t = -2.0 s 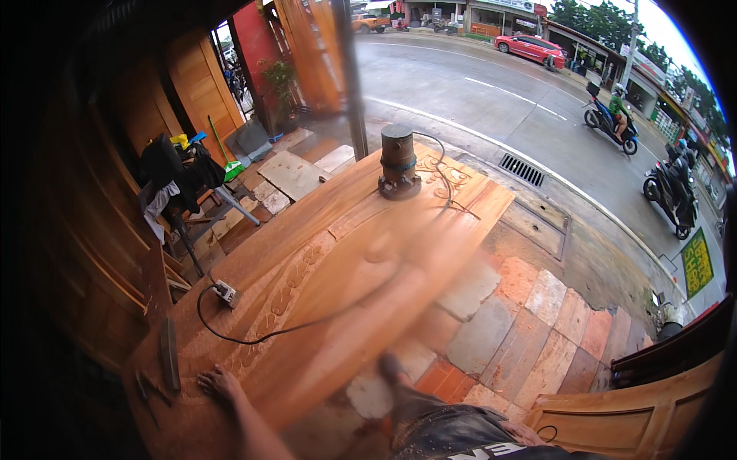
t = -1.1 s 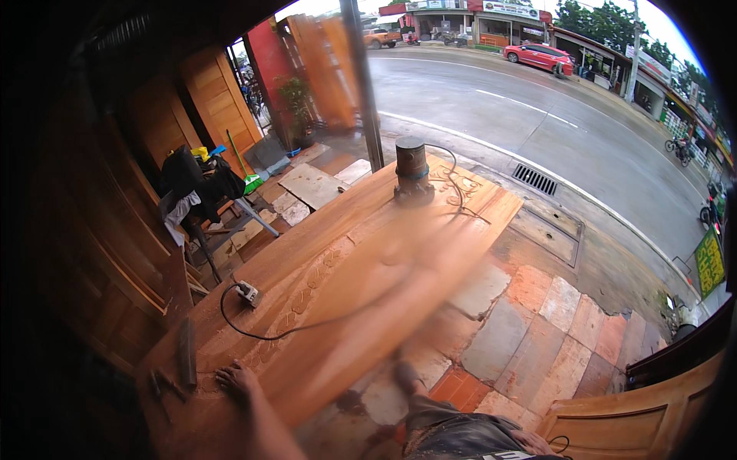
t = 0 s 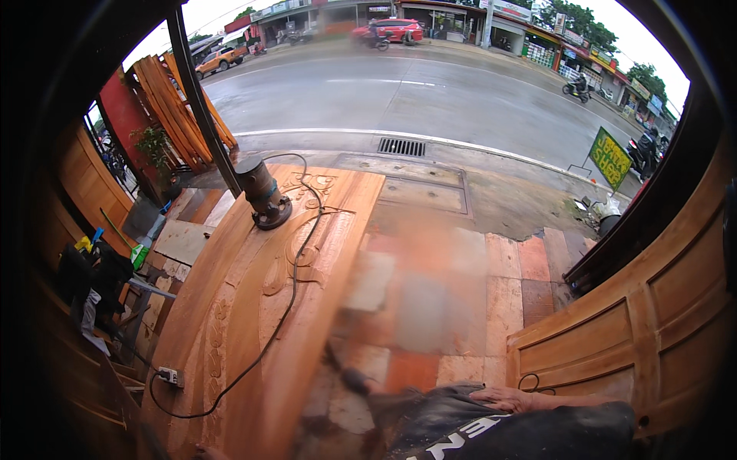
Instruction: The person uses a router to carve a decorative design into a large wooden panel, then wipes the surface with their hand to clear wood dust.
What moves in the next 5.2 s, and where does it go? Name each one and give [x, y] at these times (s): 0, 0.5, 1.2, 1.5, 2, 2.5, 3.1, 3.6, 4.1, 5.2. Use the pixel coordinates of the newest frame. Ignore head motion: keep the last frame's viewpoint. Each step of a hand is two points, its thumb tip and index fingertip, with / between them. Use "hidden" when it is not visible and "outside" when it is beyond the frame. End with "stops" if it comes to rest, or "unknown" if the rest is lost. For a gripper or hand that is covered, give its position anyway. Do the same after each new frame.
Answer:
right hand: [499, 420]/[483, 406] [512, 405]/[499, 385] [542, 387]/[535, 363] [520, 389]/[511, 367] [467, 432]/[454, 421] [450, 445]/[435, 436] [447, 444]/[432, 436] [448, 444]/[434, 435] [452, 440]/[438, 432] [463, 433]/[450, 423]

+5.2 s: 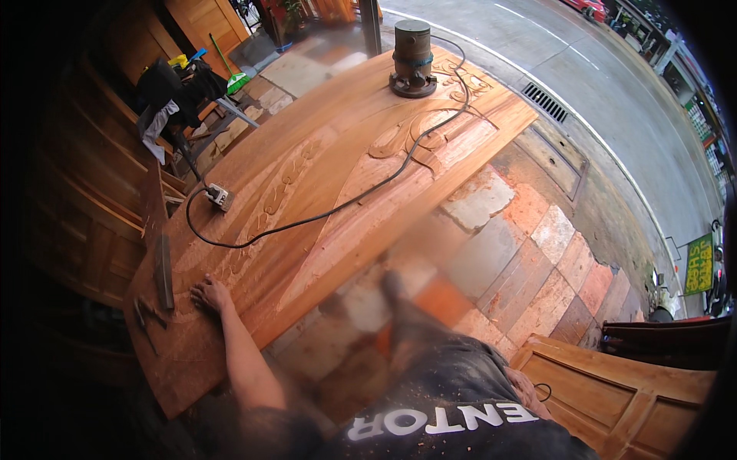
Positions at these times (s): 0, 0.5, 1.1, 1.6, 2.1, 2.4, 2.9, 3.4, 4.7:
right hand: [503, 399]/[501, 382] [505, 400]/[506, 382] [511, 395]/[515, 374] [527, 402]/[526, 383] [537, 403]/[539, 382] [538, 408]/[542, 387] [534, 415]/[537, 395] [533, 421]/[538, 398] [544, 406]/[548, 386]

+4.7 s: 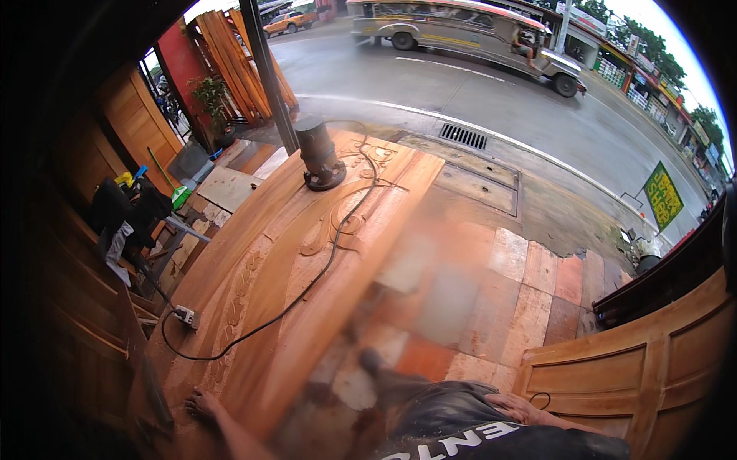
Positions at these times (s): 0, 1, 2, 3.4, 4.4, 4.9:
right hand: [501, 427]/[491, 411] [496, 431]/[485, 415] [463, 428]/[453, 414] [458, 431]/[448, 418] stops

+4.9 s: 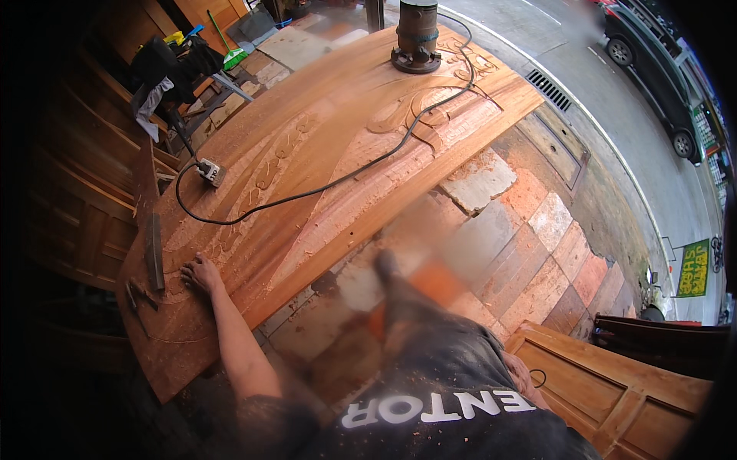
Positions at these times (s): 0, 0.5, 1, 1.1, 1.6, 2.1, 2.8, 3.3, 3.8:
right hand: [497, 383]/[496, 363] [506, 382]/[506, 361] [530, 396]/[535, 377] [535, 398]/[541, 378] [544, 400]/[550, 381] [552, 397]/[559, 374] [560, 402]/[565, 378] [561, 401]/[569, 380] [576, 392]/[585, 367]

